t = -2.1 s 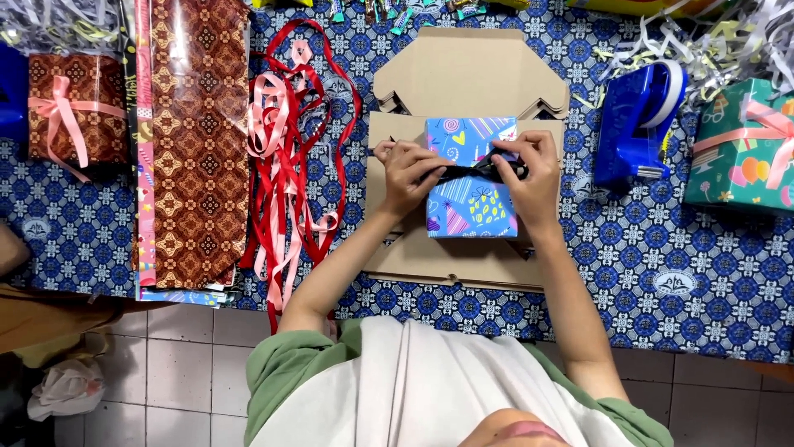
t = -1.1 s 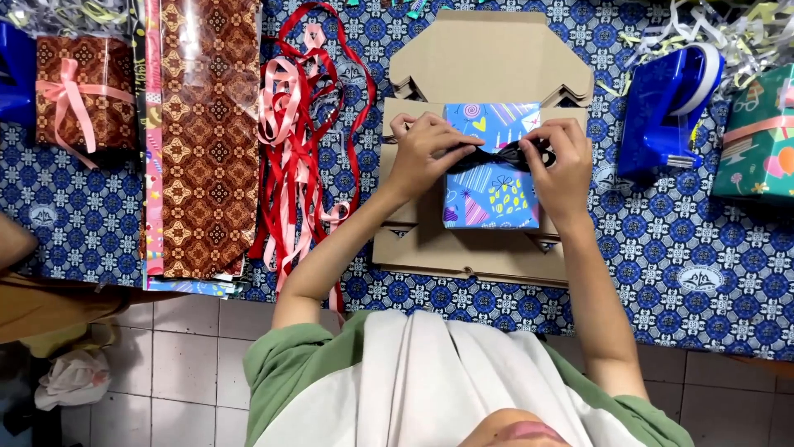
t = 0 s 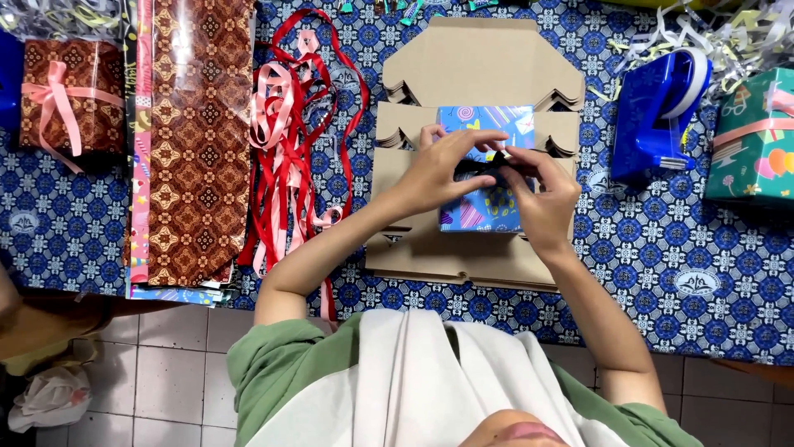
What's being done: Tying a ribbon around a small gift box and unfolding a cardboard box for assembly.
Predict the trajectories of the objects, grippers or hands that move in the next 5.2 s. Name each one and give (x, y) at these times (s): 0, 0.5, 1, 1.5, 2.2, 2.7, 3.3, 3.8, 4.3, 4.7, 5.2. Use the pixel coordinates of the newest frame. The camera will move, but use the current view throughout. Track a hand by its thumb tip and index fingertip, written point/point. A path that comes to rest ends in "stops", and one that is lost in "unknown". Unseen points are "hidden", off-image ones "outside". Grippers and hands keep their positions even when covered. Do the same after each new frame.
black ribbon: (491, 166) (488, 180) (493, 177) (507, 174) (491, 160) (489, 157) (490, 161) stops
left hand: (498, 181)/(504, 136) (462, 169)/(467, 165) (472, 135)/(485, 123) (534, 166)/(513, 158) (494, 94)/(520, 87) (518, 101)/(519, 95) (509, 128)/(526, 118) (454, 129)/(486, 104) (467, 149)/(466, 144) (481, 146)/(478, 144) (472, 116)/(469, 114)
right hand: (501, 163)/(509, 148) (493, 189)/(486, 199) (498, 195)/(490, 202) (502, 196)/(493, 203) (487, 191)/(498, 168) (493, 184)/(493, 192) (491, 190)/(491, 190) stops

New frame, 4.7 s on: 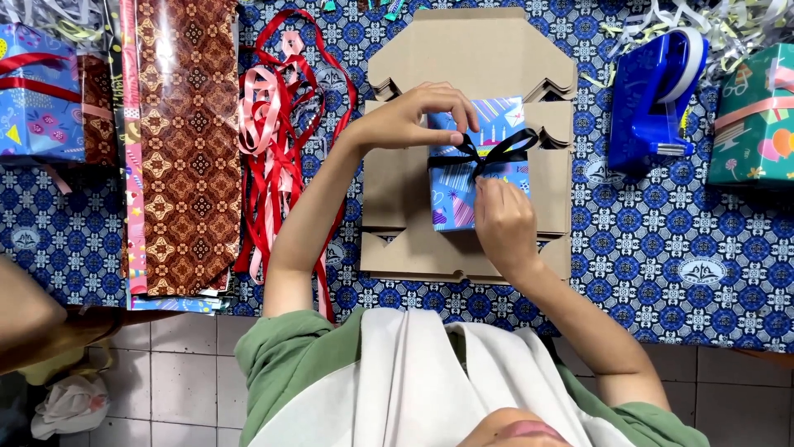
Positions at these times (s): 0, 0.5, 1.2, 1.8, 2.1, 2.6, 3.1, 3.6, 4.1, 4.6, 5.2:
left hand: (464, 141)/(462, 139) (457, 110)/(453, 108) (424, 109)/(445, 71) (481, 174)/(481, 123) (463, 146)/(476, 105) (465, 167)/(470, 108) (433, 161)/(410, 118) (445, 146)/(436, 96) (476, 165)/(482, 122) (477, 170)/(478, 109) (479, 190)/(481, 110)
right hand: (480, 185)/(480, 187) (480, 187)/(481, 188) (475, 188)/(493, 161) (481, 162)/(498, 112) (517, 126)/(524, 83) (465, 180)/(482, 115) (490, 169)/(523, 96) (486, 174)/(542, 101) (477, 162)/(483, 131) (476, 160)/(494, 109) (472, 175)/(507, 94)

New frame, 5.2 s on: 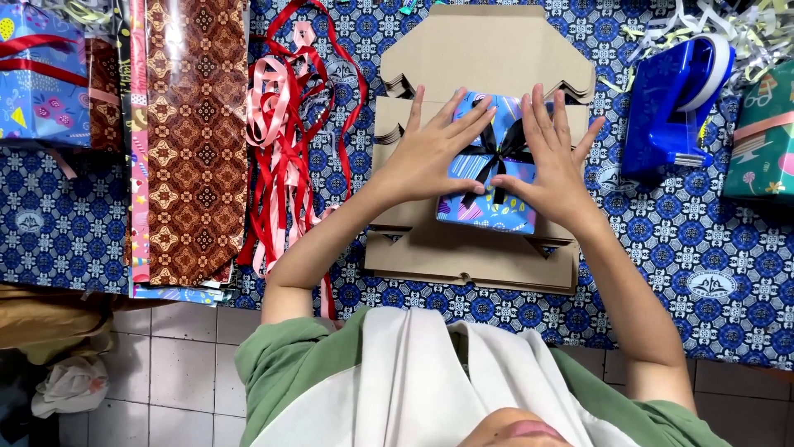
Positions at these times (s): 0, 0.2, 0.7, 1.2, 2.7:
left hand: (489, 194)/(495, 112) (491, 156)/(494, 134) (506, 152)/(494, 151) (503, 151)/(495, 149) (448, 131)/(444, 87)
right hand: (483, 179)/(523, 97) (533, 150)/(539, 132) (506, 159)/(511, 164) (509, 168)/(517, 174) (551, 165)/(562, 121)

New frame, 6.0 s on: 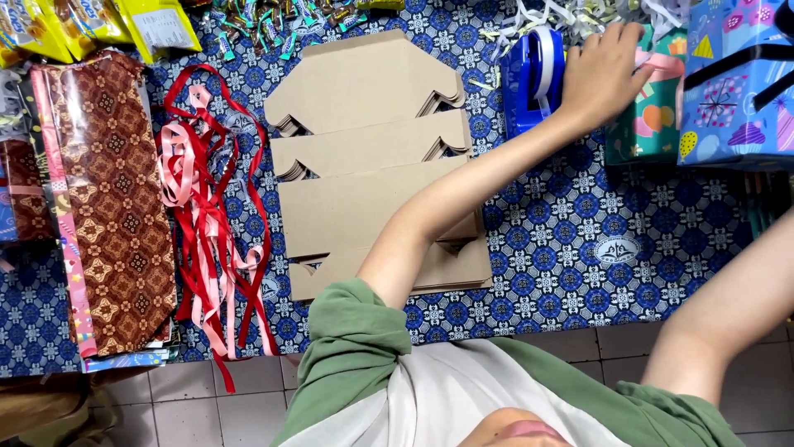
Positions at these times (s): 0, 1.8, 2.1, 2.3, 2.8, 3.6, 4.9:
blue patterned gift box: hidden (706, 73) (672, 89) (651, 98) (605, 119) stops
black ribbon: hidden (735, 46) (699, 59) (678, 66) (631, 83) stops
left hand: (655, 66)/(638, 35) (666, 60)/outside (580, 27)/outside (507, 23)/outside (376, 204)/(383, 189) (380, 246)/(377, 206) (381, 242)/(380, 202)

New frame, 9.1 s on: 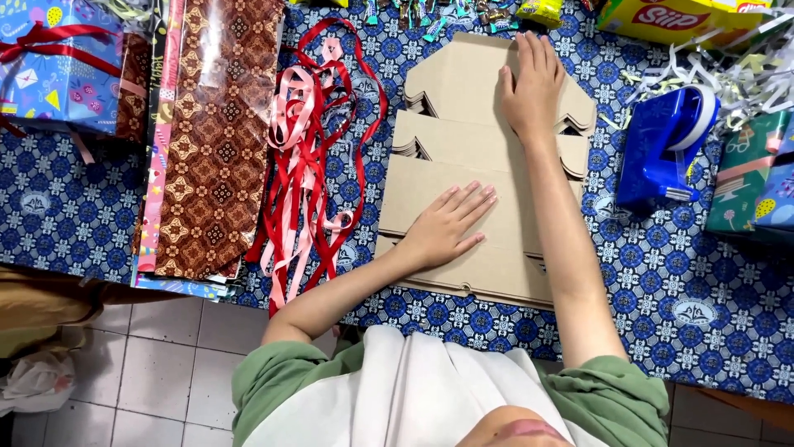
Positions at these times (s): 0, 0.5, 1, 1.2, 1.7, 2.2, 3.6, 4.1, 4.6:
flat brown cardboard box blank: (486, 169) (486, 167) (485, 167) (485, 169) (487, 166) (482, 159) (500, 73) (498, 82) (500, 71)
left hand: (484, 236)/(495, 197) (483, 236)/(494, 197) (483, 236)/(494, 197) (483, 236)/(494, 196) (483, 236)/(494, 196) (483, 233)/(493, 192) (423, 106)/(423, 101) (413, 106)/(402, 80) (457, 137)/(459, 129)
right hand: (507, 66)/(518, 36) (509, 68)/(517, 37) (516, 67)/(517, 43) (517, 64)/(514, 46) (516, 48)/(518, 47) (543, 38)/(535, 43) outside (516, 177)/(501, 150) (525, 150)/(519, 144)

